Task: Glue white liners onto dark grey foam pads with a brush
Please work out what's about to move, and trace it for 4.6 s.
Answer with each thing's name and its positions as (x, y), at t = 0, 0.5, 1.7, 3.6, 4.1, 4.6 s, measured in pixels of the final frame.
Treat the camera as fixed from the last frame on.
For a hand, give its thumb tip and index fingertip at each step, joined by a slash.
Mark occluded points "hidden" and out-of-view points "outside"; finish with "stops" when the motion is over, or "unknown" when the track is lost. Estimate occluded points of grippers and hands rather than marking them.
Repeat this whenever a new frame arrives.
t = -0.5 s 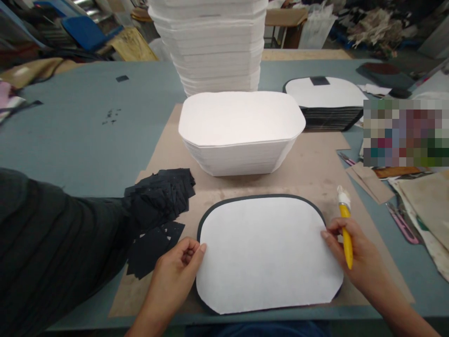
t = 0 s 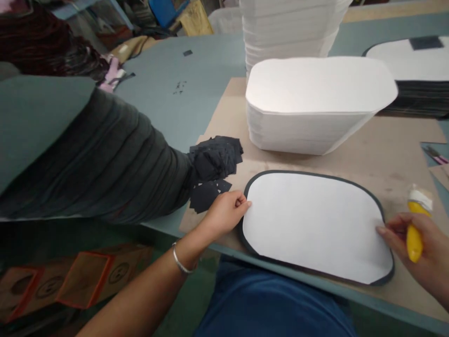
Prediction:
yellow glue brush: (417, 225) (425, 226) (331, 194) hidden (368, 223) (348, 179)
white liner sheet: (314, 225) (316, 222) (304, 222) stops
small black fabric patch: hidden hidden hidden (199, 197) (306, 224) (315, 189)
left hand: (251, 202)/(245, 210) (252, 202)/(247, 209) (300, 219)/(299, 188) (199, 202)/(203, 205) (293, 218)/(293, 207) (298, 185)/(302, 168)
right hand: (379, 232)/(392, 227) (382, 231)/(399, 225) (306, 209)/(312, 203) unknown

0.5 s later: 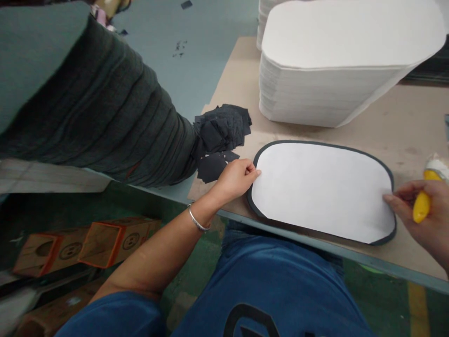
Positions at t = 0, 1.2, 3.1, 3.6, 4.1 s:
yellow glue brush: (427, 194) (338, 165) hidden (384, 178) (360, 147)
white liner sheet: (321, 190) (310, 190) stops
small black fabric patch: hidden hidden (205, 164) (322, 177) (326, 155)
left hand: (258, 172)/(253, 179) (305, 188)/(306, 158) (204, 172)/(209, 174) (304, 179)/(304, 170) (306, 155)/(312, 137)
right hand: (383, 200)/(400, 194) (312, 179)/(318, 173) unknown

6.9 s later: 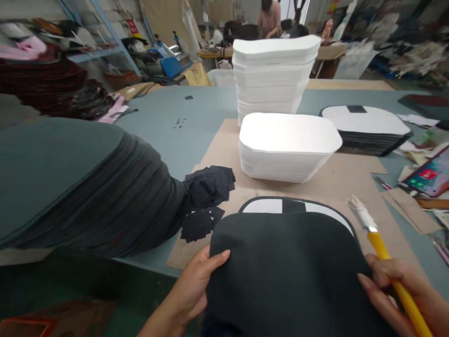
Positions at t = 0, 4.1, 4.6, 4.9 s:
yellow glue brush: (384, 260) hidden hidden (259, 108)
dark grey foam pad: (291, 276) (304, 225) stops

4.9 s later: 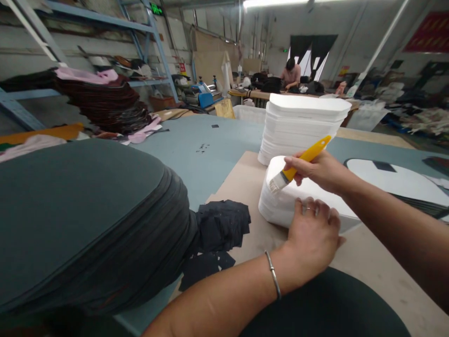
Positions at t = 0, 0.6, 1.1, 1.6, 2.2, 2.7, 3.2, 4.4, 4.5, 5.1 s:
yellow glue brush: (300, 163) (297, 136) (375, 151) (369, 175) (448, 182) outside outside outside outside outside
white liner sheet: (309, 189) (309, 189) (309, 189) (309, 189) (309, 189) (309, 189) (317, 183) outside (358, 165) (347, 326)
left hand: (343, 235)/(333, 210) (342, 236)/(333, 211) (341, 234)/(333, 211) (321, 150)/(313, 174) (325, 187)/(309, 188) (356, 185)/(341, 179) (367, 191)/(364, 188) unknown
right hand: (281, 160)/(289, 168) (286, 139)/(289, 139) (359, 154)/(363, 159) (345, 180)/(348, 186) (420, 183)/(416, 184) outside outside (397, 235)/(379, 225) (424, 246)/(403, 236) outside

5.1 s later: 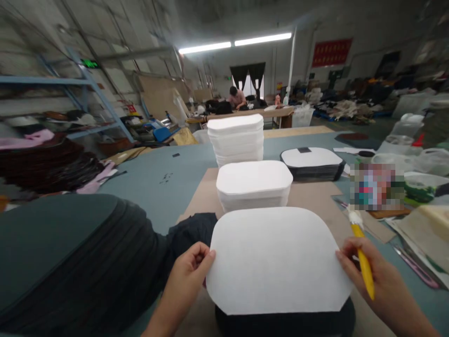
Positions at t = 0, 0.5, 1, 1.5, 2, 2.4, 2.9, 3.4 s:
yellow glue brush: (362, 251) (371, 291) (362, 281) (359, 278) (360, 277) (362, 274) (353, 270) (342, 249)
white liner sheet: (277, 260) (285, 293) (282, 285) (279, 287) (285, 284) (285, 282) (278, 278) (280, 280)
left hand: (220, 252)/(208, 267) (228, 283)/(220, 302) (231, 278)/(223, 298) (231, 280)/(222, 301) (230, 282)/(224, 296) (230, 285)/(225, 296) (239, 271)/(230, 269) (286, 286)/(278, 253)
right hand: (338, 258)/(343, 255) (347, 297)/(354, 294) (342, 289)/(347, 286) (339, 281)/(343, 283) (341, 294)/(351, 288) (344, 291)/(354, 283) (339, 284)/(342, 279) (323, 274)/(323, 265)

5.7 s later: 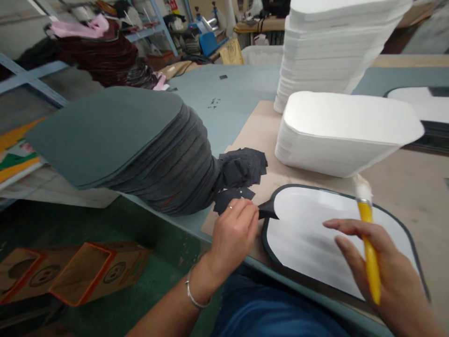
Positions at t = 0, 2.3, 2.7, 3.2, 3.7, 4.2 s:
yellow glue brush: (368, 239) (279, 165) (203, 102) (137, 33) (352, 180) outside
dark grey foam pad: (105, 131) (129, 122) (118, 125) (121, 130) (224, 195) (356, 278)
small black fabric patch: (267, 210) hidden hidden hidden hidden (340, 206)
left hand: (254, 213)/(259, 216) (135, 143)/(143, 150) (119, 147)/(128, 157) (172, 209)/(177, 182) unknown
right hand: (337, 244)/(338, 232) (248, 186)/(261, 178) (146, 101)/(190, 116) (132, 81)/(115, 38) unknown

